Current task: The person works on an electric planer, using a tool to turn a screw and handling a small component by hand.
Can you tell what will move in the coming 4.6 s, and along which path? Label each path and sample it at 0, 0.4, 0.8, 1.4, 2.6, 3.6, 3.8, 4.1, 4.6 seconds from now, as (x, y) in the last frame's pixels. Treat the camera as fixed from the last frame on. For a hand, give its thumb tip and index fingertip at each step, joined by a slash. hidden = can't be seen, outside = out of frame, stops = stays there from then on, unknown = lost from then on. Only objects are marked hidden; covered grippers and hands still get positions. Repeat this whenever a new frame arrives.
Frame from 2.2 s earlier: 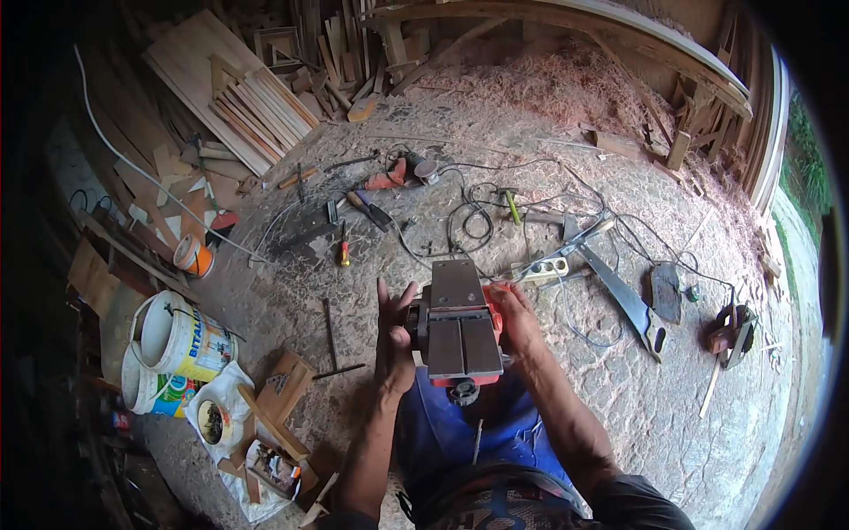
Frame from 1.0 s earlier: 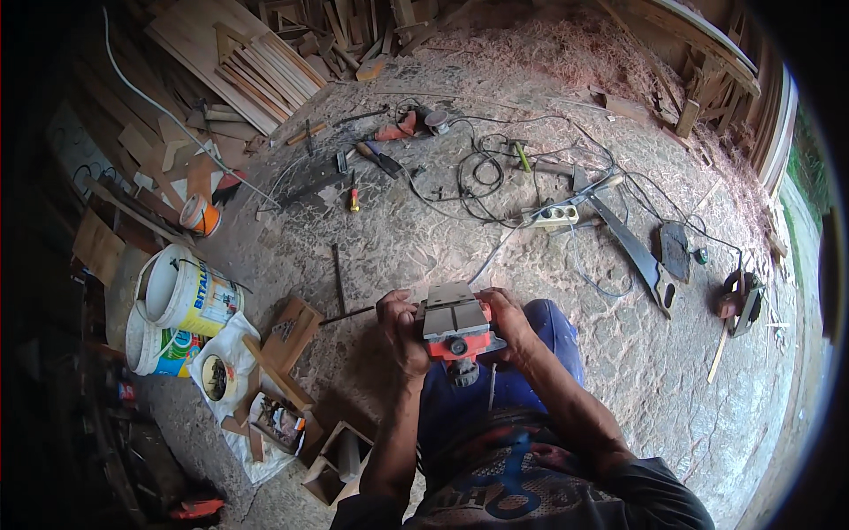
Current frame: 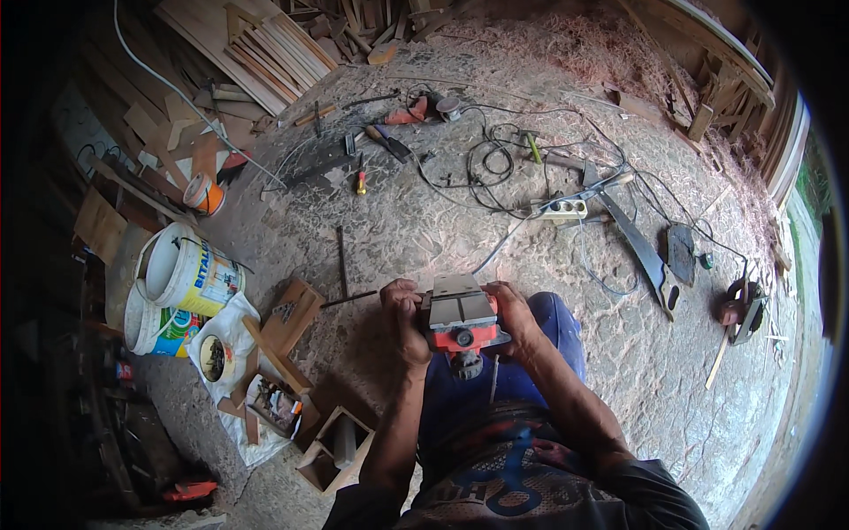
red and grey electric planer: (462, 322) (461, 322) (424, 328) (435, 310) (579, 324) (535, 300) (528, 320) (526, 323) (528, 328)
left hand: (408, 302)/(418, 304) (410, 303)/(418, 305) (389, 317)/(381, 308) (381, 294)/(395, 297) (557, 275)/(561, 281) (515, 262)/(518, 267) (504, 284)/(508, 289) (499, 292)/(505, 296) (498, 294)/(502, 297)
right hand: (491, 287)/(483, 287) (491, 289)/(481, 287) (461, 286)/(450, 289) (470, 273)/(459, 275) (626, 305)/(611, 305) (564, 285)/(559, 283) (553, 303)/(550, 297) (557, 305)/(553, 311) (567, 281)/(544, 283)

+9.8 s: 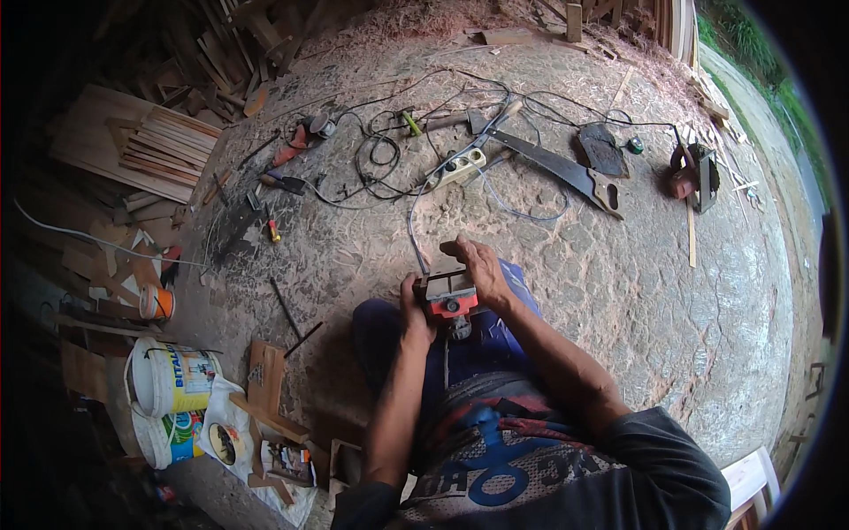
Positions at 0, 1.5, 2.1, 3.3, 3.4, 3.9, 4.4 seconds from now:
red and grey electric planer: (450, 297) (411, 284) stops
thin-framed eyeglasses: hidden hidden (328, 315) (311, 400) (307, 379) (314, 340) hidden
grey glasses case: hidden hidden hidden (335, 415) (338, 401) (322, 356) (326, 354)
left hand: (414, 278)/(429, 275) (165, 427)/(160, 371) (292, 343)/(283, 330) (351, 424)/(347, 421) (339, 404)/(338, 396) (339, 368)/(332, 359) (350, 363)/(338, 353)
right hand: (460, 238)/(447, 250) (339, 205)/(306, 170) (375, 283)/(359, 266) (313, 392)/(323, 405) (309, 374)/(312, 379) (339, 352)/(333, 334) (328, 349)/(327, 340)

